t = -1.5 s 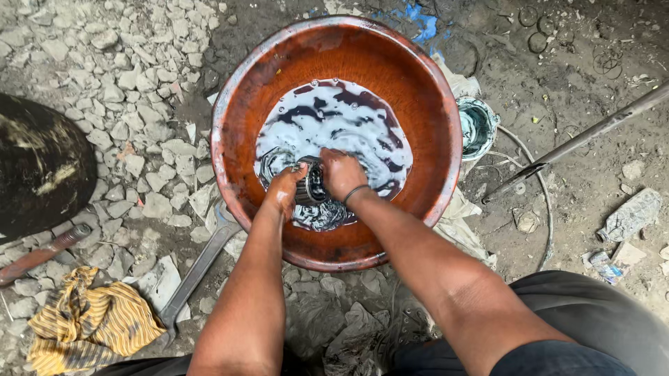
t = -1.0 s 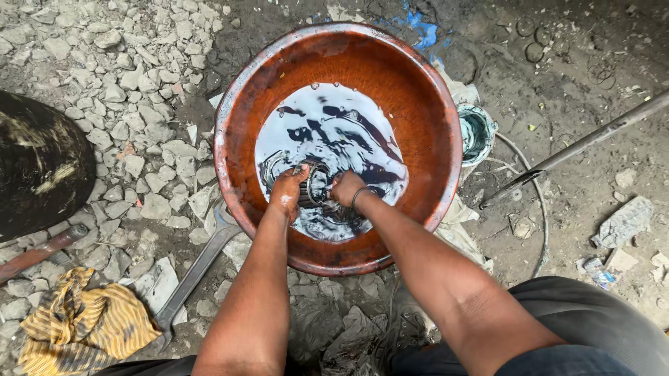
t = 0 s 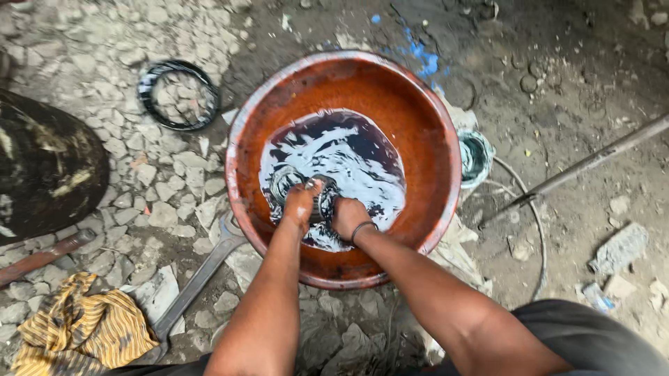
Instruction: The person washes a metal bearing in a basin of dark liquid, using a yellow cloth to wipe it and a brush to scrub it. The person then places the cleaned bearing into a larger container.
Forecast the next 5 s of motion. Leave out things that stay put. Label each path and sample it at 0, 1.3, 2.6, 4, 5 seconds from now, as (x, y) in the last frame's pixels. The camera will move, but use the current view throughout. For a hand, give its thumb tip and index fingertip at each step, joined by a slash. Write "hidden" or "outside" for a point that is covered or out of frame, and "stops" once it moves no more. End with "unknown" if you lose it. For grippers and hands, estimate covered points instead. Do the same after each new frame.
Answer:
metal roller bearing: (323, 198) (321, 196) (317, 191) (321, 158) (344, 178)
left hand: (319, 181)/(315, 185) (314, 175)/(312, 181) (310, 173)/(313, 178) (316, 146)/(334, 159) (328, 154)/(334, 168)
right hand: (338, 216)/(339, 207) (330, 183)/(331, 178) (368, 190)/(365, 180) (323, 154)/(326, 153) (325, 147)/(321, 152)

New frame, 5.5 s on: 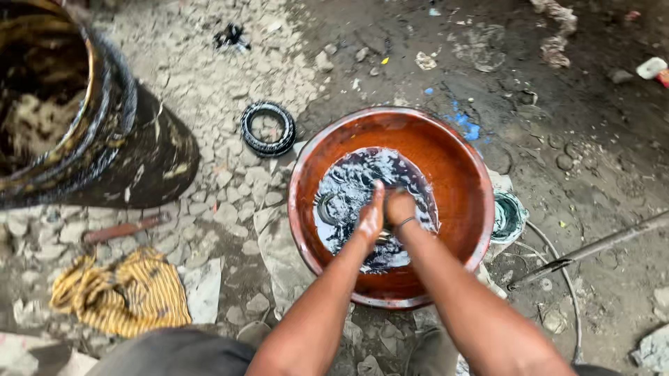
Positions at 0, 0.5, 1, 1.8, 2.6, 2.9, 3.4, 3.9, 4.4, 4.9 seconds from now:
metal roller bearing: (385, 212) (397, 218) (351, 239) (347, 237) (372, 221) (357, 221) (364, 221) (380, 224) (359, 227) (360, 244)
left hand: (381, 187)/(387, 210) (397, 215)/(382, 222) (356, 233)/(356, 234) (347, 215)/(351, 223) (361, 186)/(371, 209) (352, 175)/(364, 199) (361, 182)/(373, 198) (367, 186)/(371, 204) (353, 187)/(367, 202) (366, 220)/(363, 233)
right hand: (385, 195)/(381, 198) (417, 204)/(431, 194) (403, 227)/(407, 219) (365, 214)/(365, 221) (374, 197)/(371, 199) (371, 195)/(371, 192) (371, 196)/(371, 196) (374, 203)/(371, 209) (366, 204)/(367, 203) (391, 221)/(404, 205)

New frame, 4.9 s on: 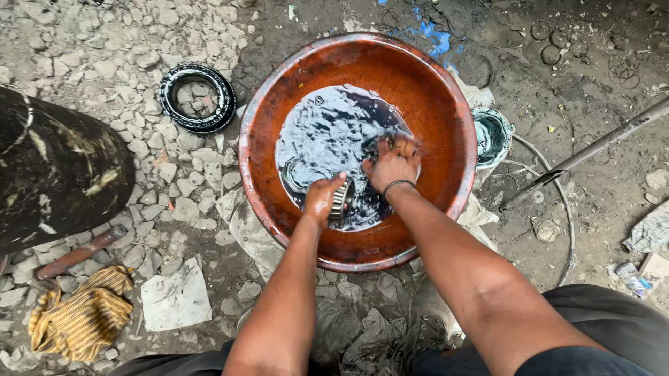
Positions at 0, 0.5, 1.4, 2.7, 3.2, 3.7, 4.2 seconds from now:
metal roller bearing: (341, 200) (331, 200) (336, 190) (330, 189) (332, 190) (332, 188) (328, 186)
left hand: (343, 172)/(343, 186) (325, 178)/(330, 186) (324, 174)/(323, 176) (322, 166)/(324, 171) stops
right hand: (370, 165)/(381, 143) (378, 171)/(376, 155) (341, 176)/(340, 166) (344, 181)/(340, 174) (348, 179)/(348, 177) (347, 183)/(353, 175) (345, 178)/(341, 171)

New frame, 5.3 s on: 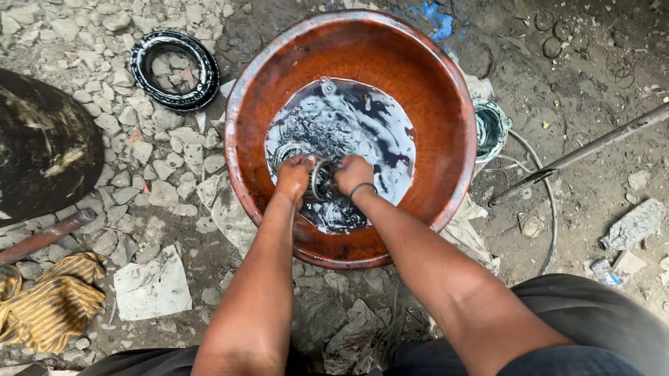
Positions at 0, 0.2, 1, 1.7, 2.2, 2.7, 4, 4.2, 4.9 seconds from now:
metal roller bearing: (323, 181) (319, 188) (321, 181) (323, 181) (325, 180) (323, 194) (319, 182) (323, 182) (319, 197)
left hand: (313, 160)/(315, 164) (314, 162)/(317, 169) (310, 154)/(307, 177) (307, 154)/(316, 172) (309, 155)/(319, 169) (324, 163)/(325, 177) (309, 155)/(311, 174) stops
right hand: (339, 173)/(341, 167) (341, 182)/(345, 172) (340, 174)/(331, 168) (342, 178)/(343, 169) (340, 175)/(341, 169) (339, 185)/(338, 174) (335, 172)/(329, 164) (338, 173)/(336, 165) (334, 193)/(336, 181)

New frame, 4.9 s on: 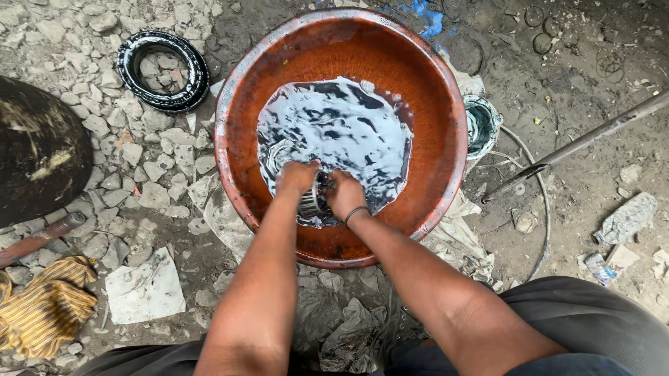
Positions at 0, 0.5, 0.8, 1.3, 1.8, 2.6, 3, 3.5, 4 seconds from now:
metal roller bearing: (314, 194) (317, 179) (313, 180) (317, 179) (327, 169) (333, 181) (329, 179) (323, 172) (325, 172)
left hand: (317, 160)/(304, 174) (303, 154)/(299, 167) (301, 153)/(299, 165) (305, 151)/(311, 161) (345, 178)/(320, 159) (327, 183)/(306, 176) (332, 183)/(316, 167) (326, 177)/(317, 164) (326, 175)/(316, 162)
right hand: (329, 190)/(330, 178) (336, 174)/(334, 166) (331, 166)/(321, 155) (325, 185)/(323, 193) (367, 164)/(368, 147) (368, 166)/(371, 160) (365, 170)/(365, 154) (337, 169)/(328, 163) (342, 169)/(329, 158)

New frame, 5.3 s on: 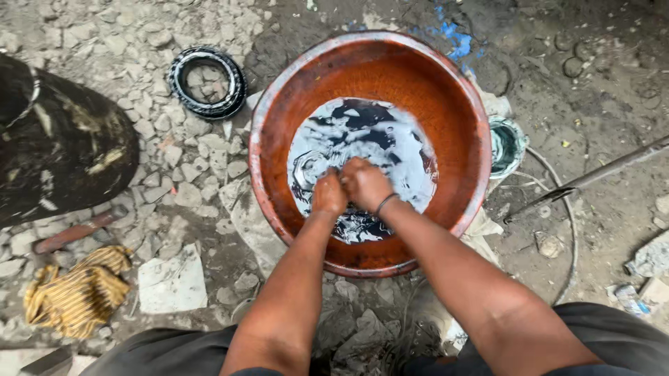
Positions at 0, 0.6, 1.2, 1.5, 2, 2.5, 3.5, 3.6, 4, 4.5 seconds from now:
metal roller bearing: (339, 182) (337, 183) (345, 201) (347, 190) (332, 185) (348, 187) (340, 184) (346, 188) (344, 185) (349, 179)
left hand: (341, 186)/(334, 176) (342, 189)/(332, 173) (348, 199)/(331, 187) (344, 193)/(333, 181) (343, 189)/(334, 178) (343, 189)/(334, 175) (337, 187)/(328, 179) (337, 188)/(328, 177) (344, 186)/(327, 172) (353, 194)/(339, 180)
right hand: (352, 180)/(349, 176) (348, 181)/(345, 178) (352, 191)/(348, 184) (355, 183)/(348, 178) (350, 183)/(348, 178) (355, 179)/(356, 177) (354, 181)/(353, 179) (352, 180)/(350, 177) (362, 177)/(363, 174) (357, 177)/(354, 171)

